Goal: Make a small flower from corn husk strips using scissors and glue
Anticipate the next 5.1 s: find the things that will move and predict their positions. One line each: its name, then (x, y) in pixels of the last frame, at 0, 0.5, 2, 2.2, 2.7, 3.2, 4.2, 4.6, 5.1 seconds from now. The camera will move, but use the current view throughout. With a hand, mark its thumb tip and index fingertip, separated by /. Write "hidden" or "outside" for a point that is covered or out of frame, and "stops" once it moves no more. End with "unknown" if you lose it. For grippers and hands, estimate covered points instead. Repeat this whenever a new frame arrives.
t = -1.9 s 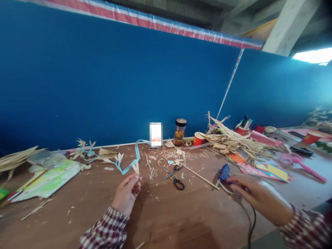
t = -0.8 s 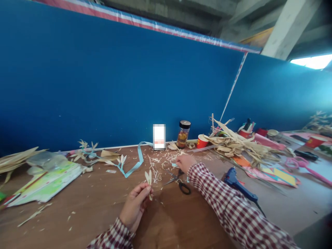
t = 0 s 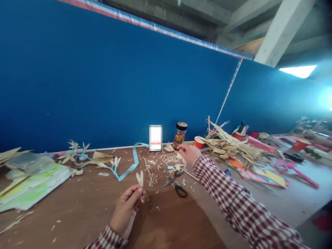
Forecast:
small corn husk flower: (140, 181) (150, 184) (154, 188) (150, 183) stops
left hand: (144, 189)/(142, 187) (150, 195)/(148, 193) (151, 196)/(153, 196) (149, 194)/(151, 193) (149, 194)/(147, 191) (149, 194)/(147, 192) stops
right hand: (180, 151)/(177, 149) (182, 144)/(180, 147) (174, 145)/(173, 148) (183, 146)/(183, 147) (190, 149)/(187, 146) (186, 161)/(185, 159) (180, 162)/(180, 160) (182, 160)/(182, 157) (179, 159)/(179, 158)

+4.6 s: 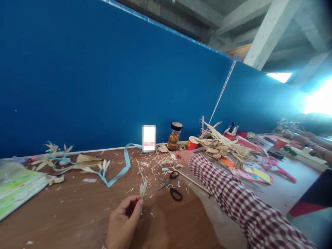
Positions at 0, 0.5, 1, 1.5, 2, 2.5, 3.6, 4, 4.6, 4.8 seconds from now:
small corn husk flower: (143, 190) (143, 190) (143, 189) (139, 187) (144, 175) (151, 182) (155, 183) stops
corn husk petal: hidden hidden hidden (169, 156) (168, 166) (159, 182) (159, 181) stops
left hand: (143, 202)/(142, 199) (143, 202)/(142, 199) (143, 200)/(142, 199) (140, 197)/(141, 196) (147, 181)/(145, 181) (154, 188)/(152, 189) (156, 190)/(155, 191) stops
right hand: (177, 161)/(176, 158) (174, 161)/(174, 160) (173, 159)/(171, 160) (172, 160)/(171, 159) (171, 166)/(169, 165) (160, 182)/(159, 175) (160, 183)/(160, 174) stops

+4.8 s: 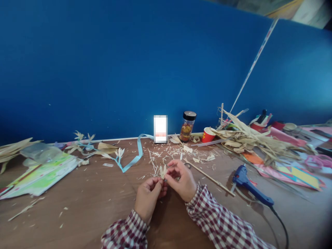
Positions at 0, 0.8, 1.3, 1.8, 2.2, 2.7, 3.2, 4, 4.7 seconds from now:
right hand: (168, 176)/(169, 166) (165, 175)/(163, 176) stops

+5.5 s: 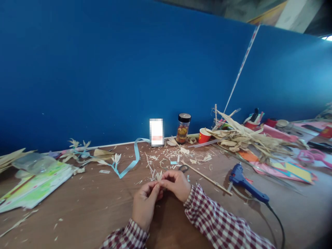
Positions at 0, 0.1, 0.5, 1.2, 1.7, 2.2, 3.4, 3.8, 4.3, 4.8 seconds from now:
small corn husk flower: (159, 178) (158, 178) (158, 177) (159, 176) (160, 176) (158, 177) (153, 174) (156, 175) (159, 178) (155, 175)
corn husk petal: hidden hidden hidden hidden hidden hidden hidden (179, 164) (161, 180) (159, 182)
left hand: (160, 185)/(161, 183) (160, 185)/(161, 183) (160, 185)/(161, 183) (160, 185)/(159, 182) (160, 185)/(161, 185) (159, 185)/(159, 182) (154, 184)/(153, 182) (156, 184)/(156, 183) (160, 185)/(161, 186) (156, 183)/(158, 183)
right hand: (159, 182)/(161, 183) (160, 182)/(160, 183) (160, 181)/(160, 182) (160, 179)/(160, 180) (161, 180)/(161, 181) (160, 180)/(159, 181) (190, 164)/(187, 167) (183, 163)/(180, 163) (163, 178)/(162, 173) (162, 183)/(161, 183)

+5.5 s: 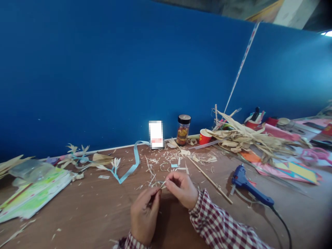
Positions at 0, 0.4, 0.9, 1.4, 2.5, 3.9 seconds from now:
corn husk petal: (164, 185) (165, 189) (169, 191) (167, 190) (162, 178) (163, 178)
right hand: (165, 182)/(166, 187) (166, 182)/(167, 187) (165, 182)/(168, 188) (164, 181)/(167, 187) (160, 187)/(161, 187) (161, 186)/(163, 186)

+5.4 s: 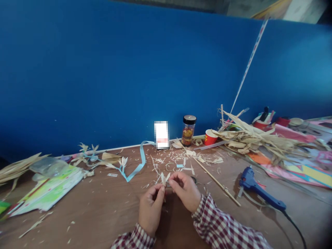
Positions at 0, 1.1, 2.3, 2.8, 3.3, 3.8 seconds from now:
right hand: (171, 180)/(170, 183) (170, 189)/(166, 189) (168, 183)/(165, 183) stops

